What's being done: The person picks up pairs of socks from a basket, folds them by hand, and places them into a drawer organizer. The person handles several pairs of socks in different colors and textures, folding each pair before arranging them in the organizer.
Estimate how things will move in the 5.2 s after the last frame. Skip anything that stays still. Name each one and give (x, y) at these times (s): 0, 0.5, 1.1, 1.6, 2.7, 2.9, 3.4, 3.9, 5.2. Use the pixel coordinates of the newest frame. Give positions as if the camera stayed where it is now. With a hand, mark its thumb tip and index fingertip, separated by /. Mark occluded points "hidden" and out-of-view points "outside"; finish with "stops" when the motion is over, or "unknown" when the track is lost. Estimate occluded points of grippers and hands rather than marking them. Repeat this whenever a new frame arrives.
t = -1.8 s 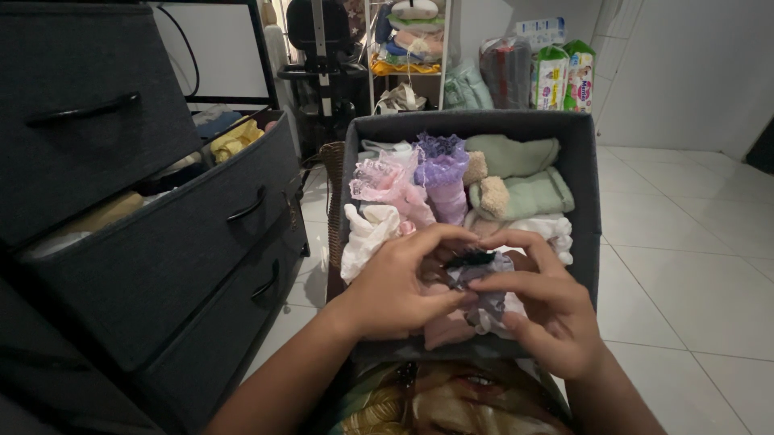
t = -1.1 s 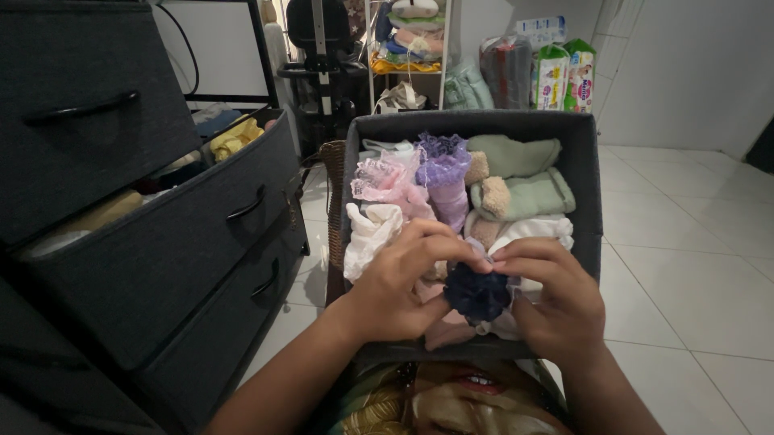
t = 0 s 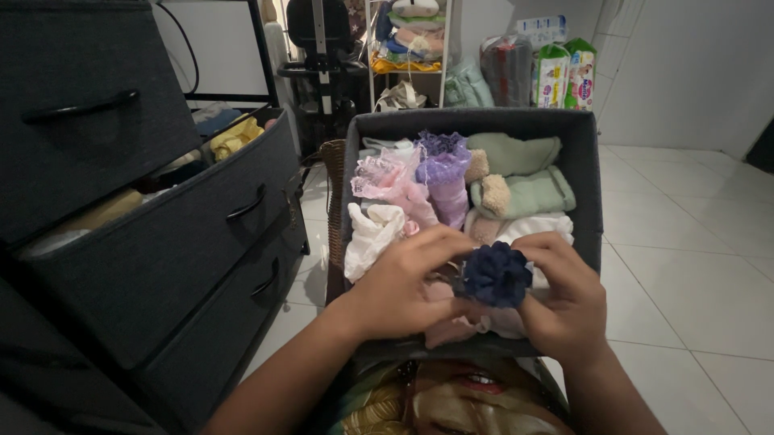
navy ruffled socks: (495, 274) (494, 272) (492, 285) (493, 279) (444, 212) (392, 122) (402, 134) (394, 143) (373, 145)
left hand: (483, 309)/(488, 255) (473, 292)/(480, 256) (464, 283)/(475, 265) (462, 284)/(475, 264) (419, 233)/(421, 200) (372, 152)/(374, 113) (373, 152)/(395, 131) (374, 165)/(387, 138) (408, 292)/(402, 280)
right hand: (505, 274)/(507, 256) (495, 278)/(500, 263) (510, 301)/(512, 245) (509, 296)/(522, 252) (547, 290)/(545, 233) (545, 292)/(538, 244) (543, 292)/(528, 263) (529, 291)/(516, 271) (508, 289)/(504, 274)

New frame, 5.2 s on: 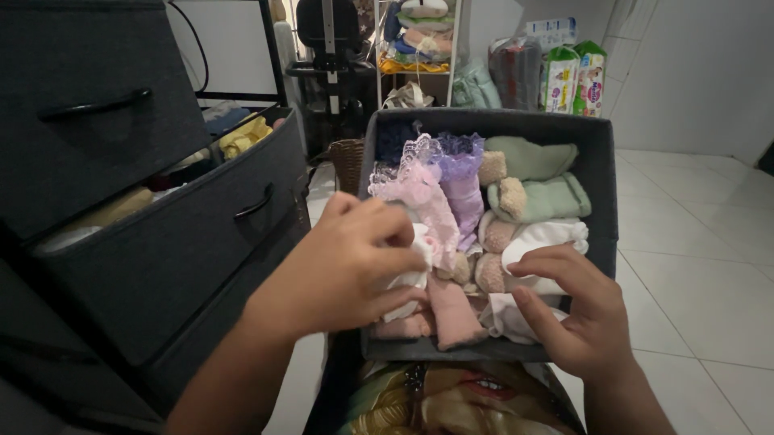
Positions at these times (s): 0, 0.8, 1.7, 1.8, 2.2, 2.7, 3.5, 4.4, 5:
green grip-sole sock with beige plush: (539, 198) (539, 198) (539, 198) (539, 198) (544, 189) (566, 175) (636, 168) (473, 243) (478, 245)
small white sock: (538, 242) (538, 242) (538, 242) (538, 242) (538, 242) (538, 242) (538, 242) (538, 242) (536, 320)
left hand: (418, 291)/(412, 278) (402, 248)/(408, 243) (454, 282)/(458, 278) (453, 281)/(457, 278) (456, 283)/(460, 279) (455, 283)/(457, 277) (456, 284)/(457, 281) (457, 288)/(465, 261) (459, 286)/(470, 259)
right hand: (518, 289)/(514, 274) (586, 252)/(583, 245) (497, 273)/(486, 238) (490, 270)/(481, 226) (495, 262)/(504, 195) (530, 236)/(562, 171) (561, 243)/(663, 171) (551, 313)/(550, 256) (553, 325)/(533, 304)

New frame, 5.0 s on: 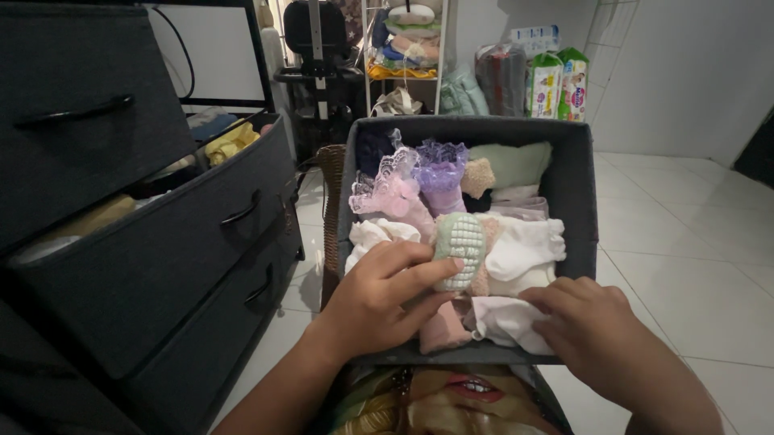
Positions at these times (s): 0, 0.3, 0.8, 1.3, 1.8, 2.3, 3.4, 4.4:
green grip-sole sock with beige plush: (460, 251) (458, 251) (458, 252) (461, 255) (462, 257) (461, 258) (460, 259) (466, 285)
small white sock: (522, 323) (549, 332) (575, 309) (533, 255) (513, 267) (517, 263) (528, 244) (528, 244)
left hand: (447, 291)/(457, 264) (447, 291)/(455, 264) (447, 290)/(456, 264) (449, 294)/(458, 269) (453, 298)/(460, 273) (452, 300)/(460, 275) (451, 298)/(461, 273) (455, 317)/(450, 294)
right hand: (541, 327)/(521, 307) (579, 326)/(554, 325) (582, 299)/(578, 301) (530, 272)/(525, 258) (511, 269)/(508, 262) (531, 265)/(523, 257) (504, 289)/(510, 278) (485, 324)/(486, 292)

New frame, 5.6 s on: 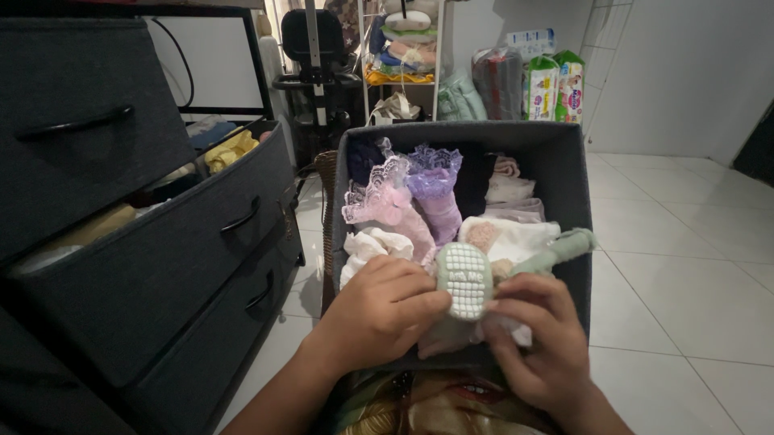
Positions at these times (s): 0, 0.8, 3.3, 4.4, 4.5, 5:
green grip-sole sock with beige plush: (463, 282) (457, 279) (460, 245) stops
green grip-sole sock with beige plush: (537, 262) (534, 285) (457, 311) (501, 299) stops
left hand: (438, 303)/(442, 300) (439, 304)/(441, 298) (453, 295)/(448, 269) (439, 288)/(443, 269) stops
right hand: (492, 325)/(491, 308) (524, 345)/(502, 296) unknown

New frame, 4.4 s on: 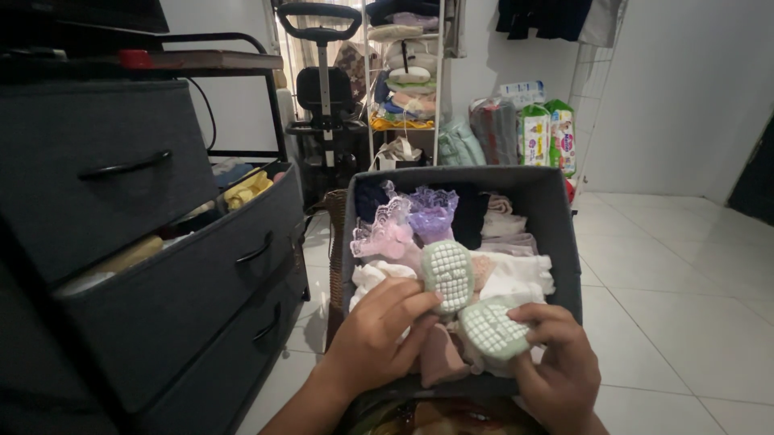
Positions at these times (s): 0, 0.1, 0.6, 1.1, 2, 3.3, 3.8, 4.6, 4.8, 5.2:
green grip-sole sock with beige plush: (447, 275) (449, 276) (450, 277) (453, 277) (455, 279) (459, 283) (458, 284) (469, 279) (474, 281) (476, 294)
green grip-sole sock with beige plush: (495, 330) (495, 330) (495, 331) (493, 333) (518, 341) (572, 327) (569, 333) (487, 344) (489, 345) (491, 337)
left hand: (434, 317)/(437, 299) (435, 317)/(438, 300) (436, 319)/(439, 299) (437, 324)/(444, 302) (439, 327)/(445, 302) (444, 328)/(454, 302) (444, 330)/(454, 302) (445, 352)/(453, 325) (447, 355)/(455, 324) (458, 356)/(457, 332)
right hand: (517, 340)/(532, 343) (520, 340)/(530, 339) (521, 336)/(533, 333) (521, 337)/(525, 337) (537, 334)/(548, 328) (538, 327)/(527, 359) (534, 330)/(556, 325) (525, 388)/(513, 325) (520, 371)/(508, 330) (505, 345)/(507, 326)

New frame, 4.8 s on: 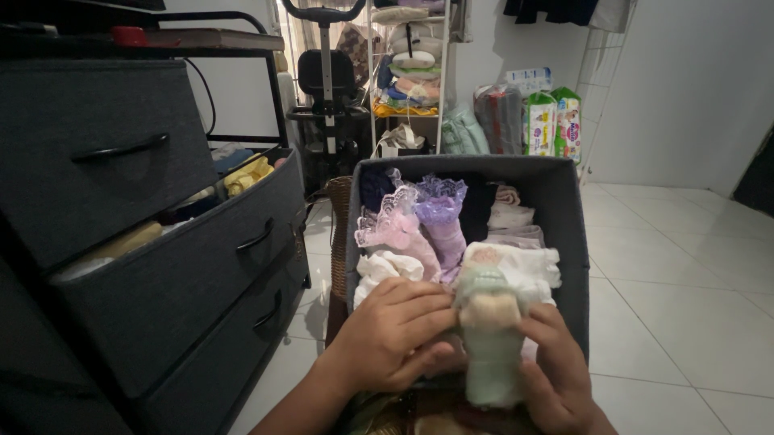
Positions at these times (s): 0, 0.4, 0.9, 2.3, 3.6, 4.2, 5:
green grip-sole sock with beige plush: (479, 273) (481, 286) (473, 299) (481, 280) (460, 274) (463, 278) (463, 289)
green grip-sole sock with beige plush: (492, 337) (495, 329) (485, 344) (509, 325) (489, 320) (477, 315) (458, 324)
left hand: (451, 347)/(459, 316) (462, 348)/(461, 324) (462, 354)/(445, 331) (425, 316)/(430, 300) (425, 298)/(398, 311) (429, 324)/(427, 303) (431, 311)/(432, 303)
right hand: (524, 363)/(512, 322) (508, 337)/(511, 318) (508, 333)/(511, 301) (507, 328)/(524, 273) (499, 321)/(508, 300) (483, 310)/(493, 296) (472, 318)/(479, 306)

